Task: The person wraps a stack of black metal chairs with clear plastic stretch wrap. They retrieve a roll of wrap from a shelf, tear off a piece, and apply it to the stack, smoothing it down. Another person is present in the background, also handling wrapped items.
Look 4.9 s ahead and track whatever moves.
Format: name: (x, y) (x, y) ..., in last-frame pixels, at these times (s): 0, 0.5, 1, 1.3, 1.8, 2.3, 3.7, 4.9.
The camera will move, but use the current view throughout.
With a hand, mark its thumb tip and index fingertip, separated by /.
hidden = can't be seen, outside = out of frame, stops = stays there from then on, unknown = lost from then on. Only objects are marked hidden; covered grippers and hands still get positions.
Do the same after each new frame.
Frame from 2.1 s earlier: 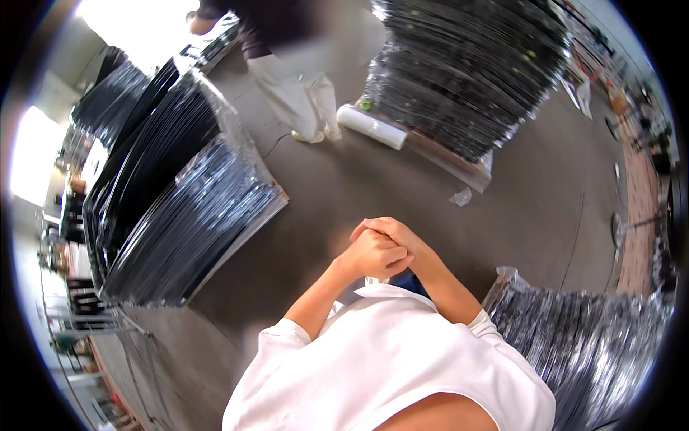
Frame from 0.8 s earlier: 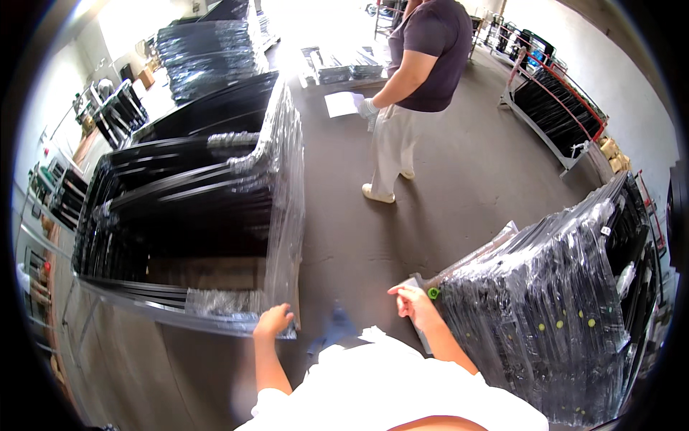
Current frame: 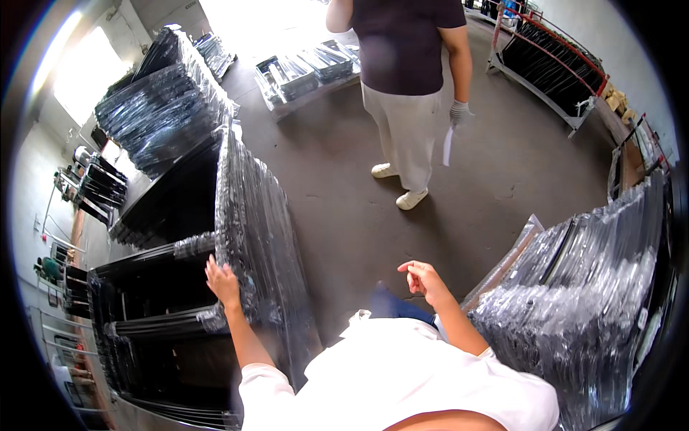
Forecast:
left hand: (229, 265)/(217, 257) (213, 262)/(219, 283) (229, 221)/(224, 232) (228, 221)/(222, 231) (227, 207)/(224, 221) (229, 212)/(227, 225) (225, 212)/(227, 225) (227, 203)/(227, 217)
right hand: (410, 267)/(401, 272) (345, 217)/(339, 224) (286, 181)/(282, 187) (252, 194)/(251, 202) (228, 199)/(211, 195) (232, 207)/(219, 208) (211, 227)/(209, 231) (211, 225)/(219, 227)

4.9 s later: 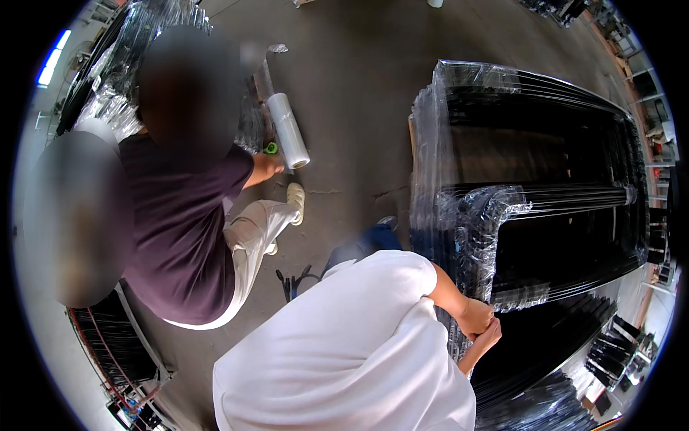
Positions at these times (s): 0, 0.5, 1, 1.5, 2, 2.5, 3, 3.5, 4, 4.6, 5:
left hand: (473, 342)/(477, 324) (487, 325)/(490, 319) (475, 281)/(475, 276) (467, 274)/(470, 267) (467, 272)/(475, 263) (481, 283)/(485, 278) (488, 304)/(485, 299) (493, 306)/(489, 299) (482, 320)/(487, 312) outside unknown
right hand: (498, 318)/(490, 314) (494, 287)/(497, 275) (467, 281)/(469, 272) (467, 280)/(468, 272) (468, 278)/(469, 271) (480, 283)/(479, 277) (480, 331)/(479, 326) (483, 326)/(481, 323) outside outside outside

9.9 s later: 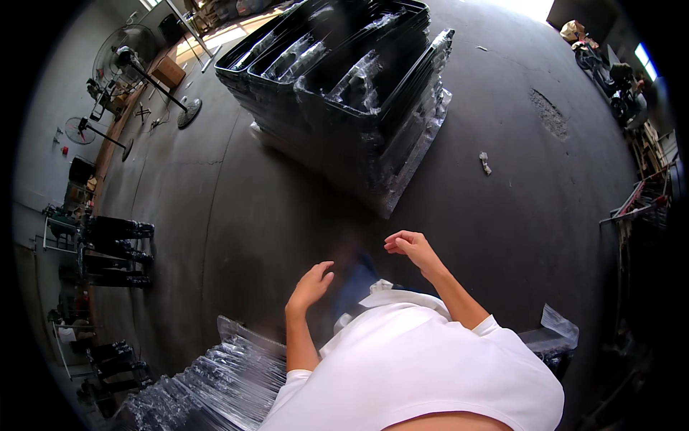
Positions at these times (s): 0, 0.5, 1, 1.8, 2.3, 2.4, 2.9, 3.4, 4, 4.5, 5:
left hand: (331, 275)/(331, 264) (318, 177)/(322, 168) (291, 134)/(293, 125) (263, 114)/(268, 108) (236, 111)/(242, 106) (238, 109)/(244, 105) (245, 93)/(252, 90) (273, 87)/(275, 74) (284, 85)/(280, 82) (284, 83)/(281, 71) (294, 69)/(302, 59)
right hand: (396, 240)/(386, 243) (338, 160)/(339, 151) (300, 115)/(300, 93) (304, 104)/(305, 94) (302, 96)/(306, 97) (301, 96)/(306, 95) (278, 88)/(281, 86) (287, 86)/(287, 88) (292, 88)/(294, 90) stops

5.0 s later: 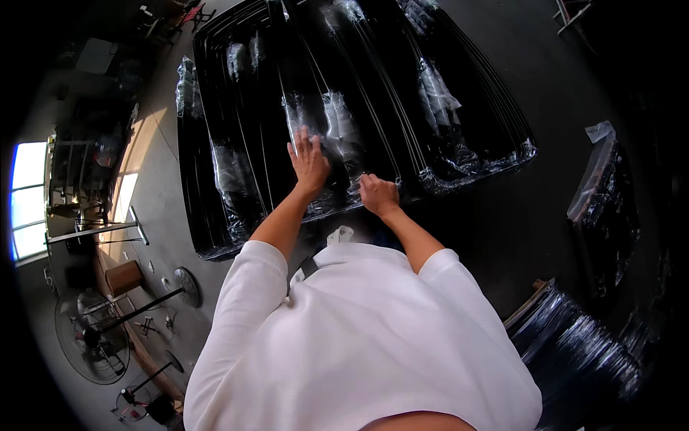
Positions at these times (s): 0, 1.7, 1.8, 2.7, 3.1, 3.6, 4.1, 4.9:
left hand: (319, 157)/(314, 136) (344, 214)/(344, 205) (344, 218)/(345, 209) (182, 297)/(180, 290) (133, 277)/(133, 271) (110, 240)/(111, 236) (94, 193)/(95, 190) (81, 196)/(82, 194)
right hand: (362, 185)/(364, 183) (344, 195)/(346, 192) (334, 199)/(335, 196) (184, 291)/(185, 293) (132, 271)/(135, 271) (106, 219)/(107, 221) (98, 185)/(97, 187) (82, 177)/(82, 179)

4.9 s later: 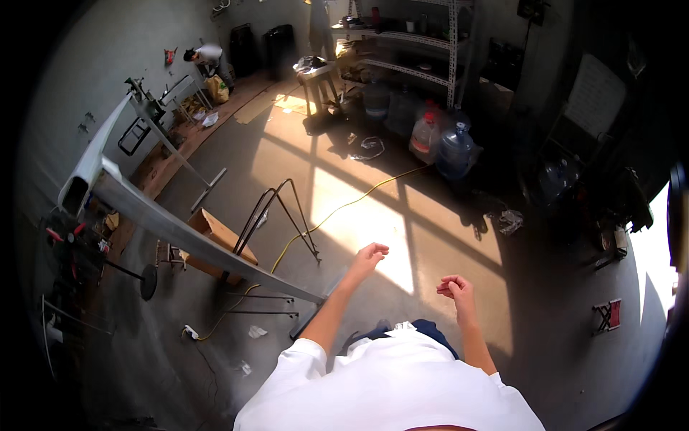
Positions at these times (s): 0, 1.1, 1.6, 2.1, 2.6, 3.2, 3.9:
small roll of clear stretch wrap: (410, 26) (410, 26) (410, 26) (410, 26) (410, 26) (405, 31) (390, 45)
left hand: (381, 256)/(387, 251) (374, 112)/(377, 111) (387, 72)/(389, 73) (358, 68)/(359, 69) (359, 62)/(358, 62) (374, 55)/(374, 56) (386, 49)/(389, 49)
right hand: (450, 285)/(443, 283) (398, 98)/(394, 99) (391, 69)/(389, 70) (356, 63)/(353, 64) (387, 36)/(388, 36) (403, 27)/(407, 27) (391, 45)/(400, 49)

